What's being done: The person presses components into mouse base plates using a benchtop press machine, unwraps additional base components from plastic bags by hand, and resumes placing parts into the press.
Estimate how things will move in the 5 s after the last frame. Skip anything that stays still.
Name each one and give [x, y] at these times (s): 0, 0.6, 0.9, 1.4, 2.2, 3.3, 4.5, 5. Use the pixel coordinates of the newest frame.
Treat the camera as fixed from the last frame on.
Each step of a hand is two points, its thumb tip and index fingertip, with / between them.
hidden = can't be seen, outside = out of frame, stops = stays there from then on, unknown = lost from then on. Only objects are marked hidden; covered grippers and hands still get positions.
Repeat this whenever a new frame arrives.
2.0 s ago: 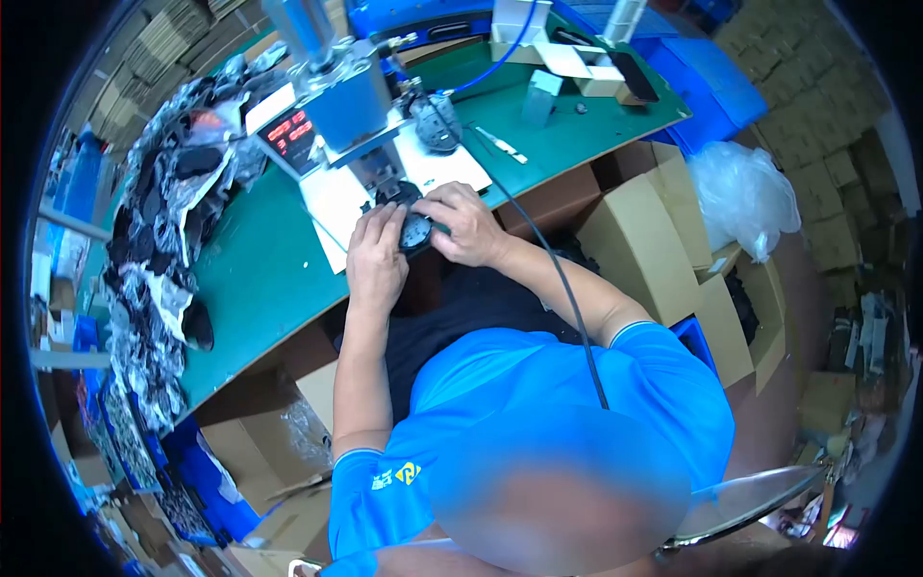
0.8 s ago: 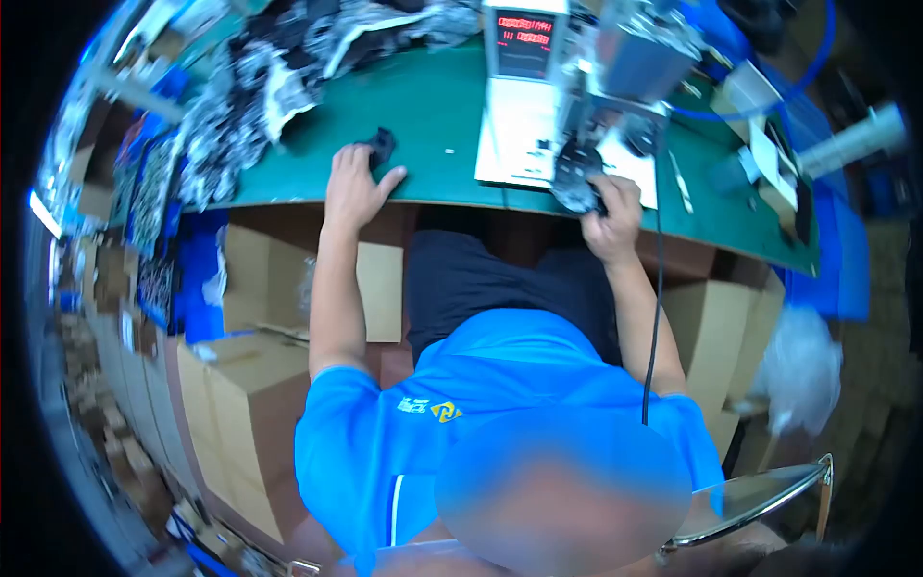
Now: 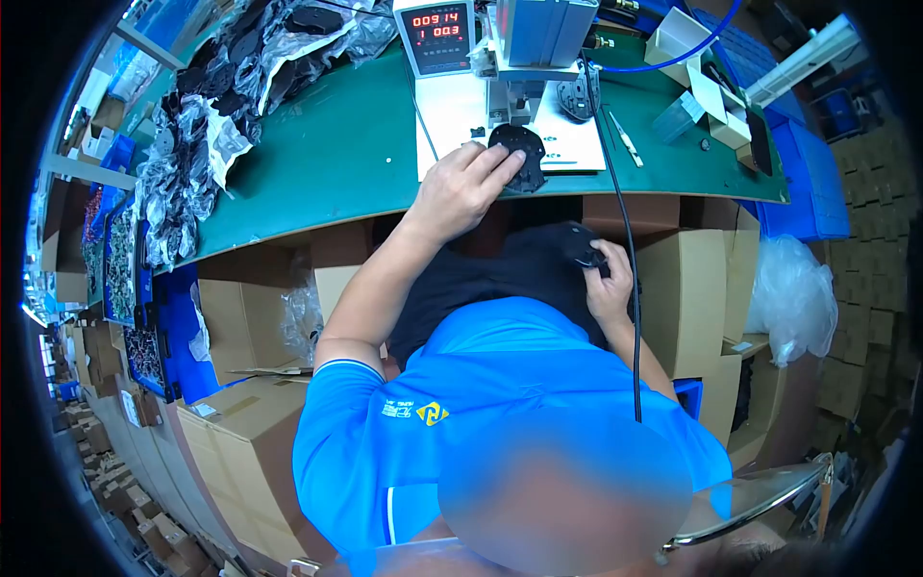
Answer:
black mouse base plate: [580, 245] [610, 283] hidden hidden hidden hidden hidden hidden
black mouse base plate: [519, 156] [519, 152] [502, 155] [504, 170] [501, 157] [509, 149] [611, 279] [609, 282]
clear plastic bag of base plates: hidden hidden hidden hidden hidden [215, 199] [314, 159] [293, 144]
left hand: [492, 179]/[519, 155] [493, 178]/[517, 150] [497, 180]/[512, 156] [499, 181]/[511, 155] [207, 174]/[180, 198] [194, 196]/[204, 186] [297, 147]/[274, 145] [276, 119]/[274, 119]
right hand: [586, 260]/[594, 243] [610, 306]/[620, 298] [586, 245]/[592, 224] [544, 183]/[532, 151] [540, 178]/[533, 150] [535, 180]/[531, 151] [613, 297]/[612, 300] [588, 300]/[598, 289]

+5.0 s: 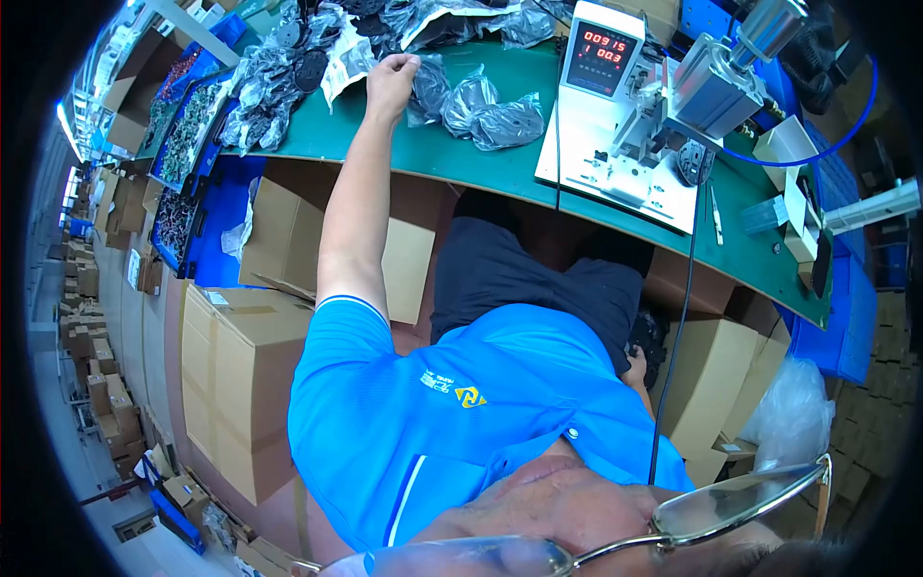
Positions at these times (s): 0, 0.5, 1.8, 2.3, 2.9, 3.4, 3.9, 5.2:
clear plastic bag of base plates: [425, 89] [408, 28] [468, 112] hidden hidden hidden hidden hidden
clear plastic bag of base plates: [469, 104] [469, 104] [479, 113] [488, 130] [484, 134] hidden hidden hidden
clear plastic bag of base plates: [509, 124] [509, 124] [509, 124] [510, 126] [508, 129] [494, 65] hidden hidden
wad of crumpled clear plastic bags: hidden hidden hidden hidden hidden hidden [496, 120] [443, 196]
stack of black base plates: hidden hidden hidden outside outside outside outside [495, 13]
left hand: [420, 60]/[417, 60] [375, 10]/[379, 4] [520, 80]/[505, 66] [522, 93]/[512, 92] [519, 97]/[510, 100] [484, 31]/[482, 39] [511, 97]/[506, 114] [484, 18]/[484, 3]
right hand: [622, 347]/[633, 341] [616, 345]/[628, 339] [612, 348]/[619, 344] [627, 337]/[636, 331] [526, 266]/[521, 253] [506, 152]/[522, 112] [470, 134]/[483, 92] [443, 198]/[428, 196]

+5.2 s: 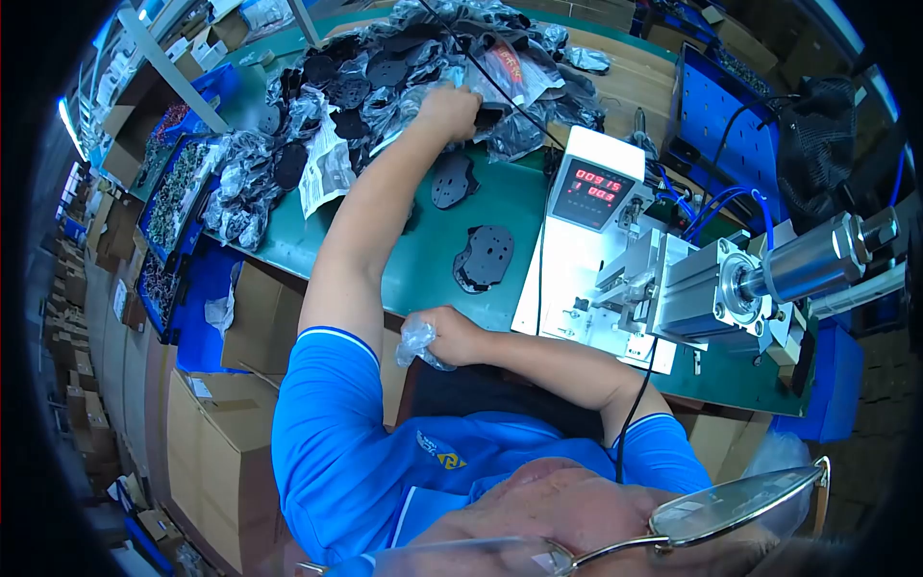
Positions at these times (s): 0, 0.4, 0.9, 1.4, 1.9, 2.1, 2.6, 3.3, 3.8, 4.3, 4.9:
wad of crumpled clear plastic bags: [418, 342] [419, 338] [432, 341] [428, 344] [418, 322] [413, 333] [417, 332] [416, 330] [413, 329] [419, 329] [424, 321]
stack of black base plates: [482, 118] [484, 199] [482, 208] stops
clear plastic bag of base plates: hidden hidden hidden hidden [424, 169] [436, 230] [436, 243] [426, 220] [461, 238] hidden hidden
clear plastic bag of base plates: hidden hidden hidden hidden [422, 205] [434, 263] [443, 263] [443, 263] [440, 274] [457, 231] hidden
left hand: [469, 126]/[470, 105] [481, 219]/[474, 182] [503, 45]/[474, 13] [460, 35]/[438, 25] [404, 188]/[405, 163] [419, 255]/[415, 238] [444, 223]/[431, 207] [420, 178]/[418, 178] [465, 250]/[456, 231] [442, 198]/[440, 196] [391, 339]/[385, 336]
right hand: [418, 344]/[403, 341] [413, 341]/[403, 339] [423, 345]/[405, 339] [422, 345]/[404, 338] [417, 322]/[406, 330] [419, 332]/[412, 339] [418, 332]/[399, 324] [420, 332]/[403, 324] [423, 334]/[411, 329] [426, 333]/[414, 328] [422, 315]/[403, 301]

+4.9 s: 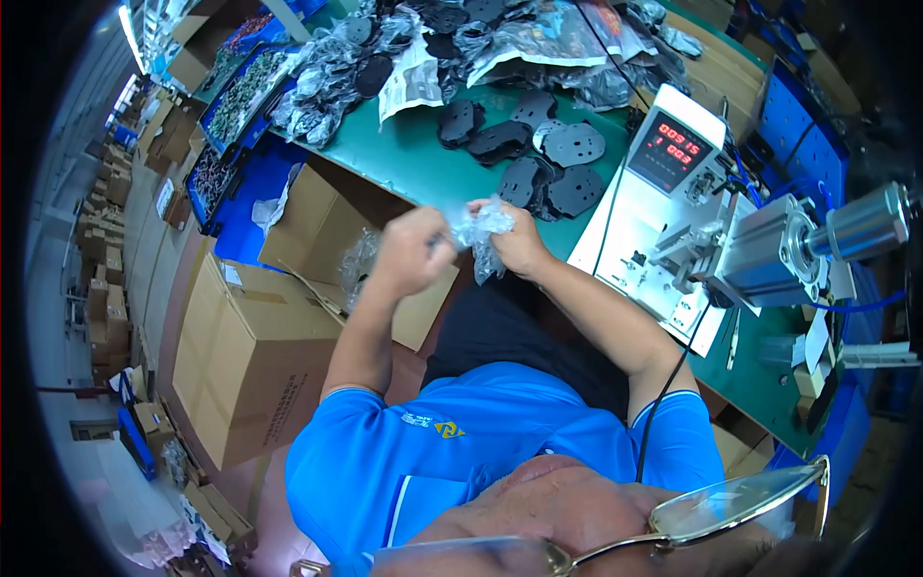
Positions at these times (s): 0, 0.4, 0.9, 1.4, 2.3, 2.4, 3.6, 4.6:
clear plastic bag of base plates: hidden hidden hidden [356, 116] [369, 126] [369, 126] [386, 130] [465, 174]
black mouse base plate: hidden hidden hidden [307, 124] [332, 148] [334, 157] [463, 182] [463, 182]
left hand: [448, 241]/[442, 237] [481, 229]/[481, 231] [399, 146]/[396, 133] [360, 132]/[339, 128] [337, 149]/[334, 146] [343, 159]/[340, 156] [408, 143]/[396, 129] [432, 178]/[437, 170]
right hand: [481, 231]/[466, 213] [471, 260]/[459, 201] [474, 258]/[465, 252] [477, 259]/[465, 253] [476, 261]/[463, 252] [475, 261]/[462, 252] [469, 256]/[462, 247] [469, 224]/[468, 223]

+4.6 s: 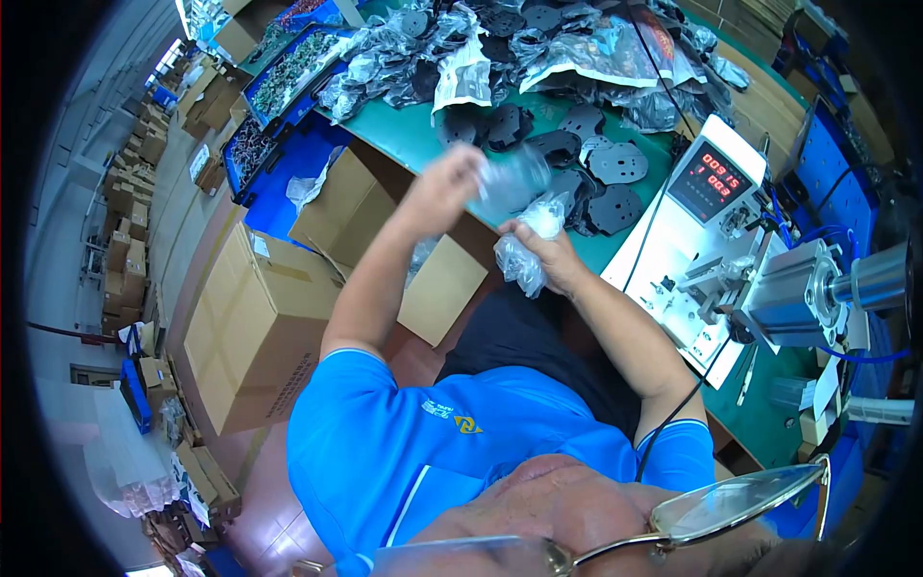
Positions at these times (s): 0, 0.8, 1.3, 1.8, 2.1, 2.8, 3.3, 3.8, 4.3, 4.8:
wad of crumpled clear plastic bags: [531, 239] [524, 242] [524, 250] [524, 248] [521, 248] [521, 246] [522, 247] [517, 244] [514, 253] [512, 254]
black mouse base plate: [424, 79] [425, 76] [519, 161] [498, 183] stops
clear plastic bag of base plates: hidden hidden hidden [415, 86] [411, 100] [411, 113] [381, 68] [492, 242] hidden hidden
black mouse base plate: hidden hidden hidden hidden hidden hidden hidden [497, 41] [508, 41] [516, 41]
left hand: [478, 179]/[484, 170] [425, 83]/[408, 84] [503, 160]/[505, 159] [426, 97]/[420, 76] [418, 108]/[415, 100] [396, 104]/[389, 107] [371, 63]/[370, 65] [507, 230]/[508, 224] [569, 38]/[546, 1] [523, 44]/[515, 31]
right hand: [509, 229]/[507, 227] [507, 243]/[504, 230] [505, 264]/[501, 237] [507, 260]/[500, 234] [506, 260]/[498, 234] [505, 256]/[500, 232] [502, 247]/[500, 230] [502, 248]/[500, 231] [502, 258]/[493, 239] [503, 262]/[492, 241]

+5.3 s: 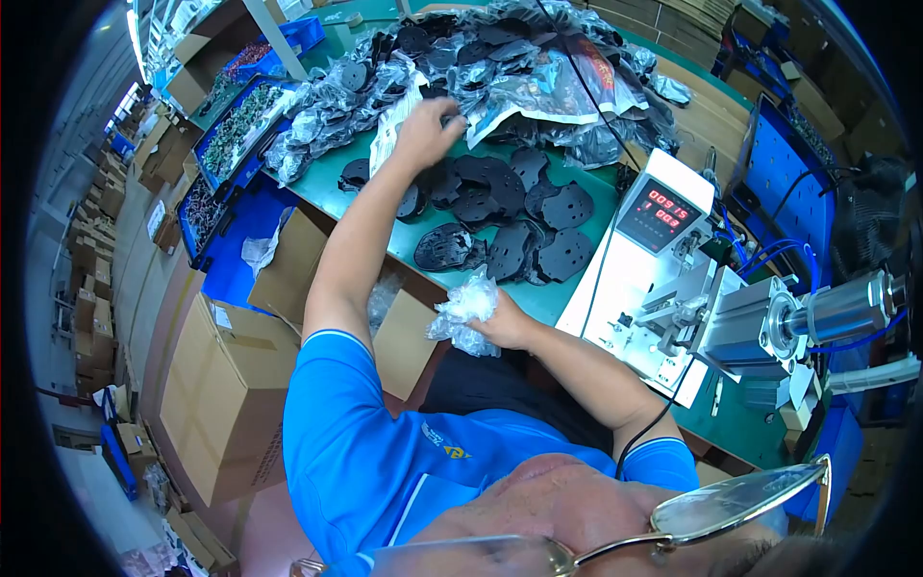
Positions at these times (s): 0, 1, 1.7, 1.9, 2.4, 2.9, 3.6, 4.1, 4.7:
wad of crumpled clear plastic bags: [466, 310] [467, 311] [465, 312] [467, 312] [467, 308] [480, 297] [470, 309] stops
clear plastic bag of base plates: hidden hidden [458, 79] [474, 101] [536, 130] [465, 270] hidden hidden hidden
clear plastic bag of base plates: hidden hidden hidden hidden hidden hidden [468, 77] [471, 79] [463, 143]
left hand: [462, 124]/[454, 104] [466, 90]/[467, 61] [451, 67]/[440, 56] [460, 80]/[455, 77] [502, 113]/[501, 107] [454, 321]/[455, 314] [466, 88]/[461, 72] [468, 74]/[462, 68] [446, 118]/[444, 108]
right hand: [460, 321]/[446, 300] [459, 319]/[447, 302] [457, 321]/[445, 301] [457, 320]/[445, 300] [457, 318]/[446, 298] [472, 293]/[453, 276] [457, 320]/[454, 298] stops

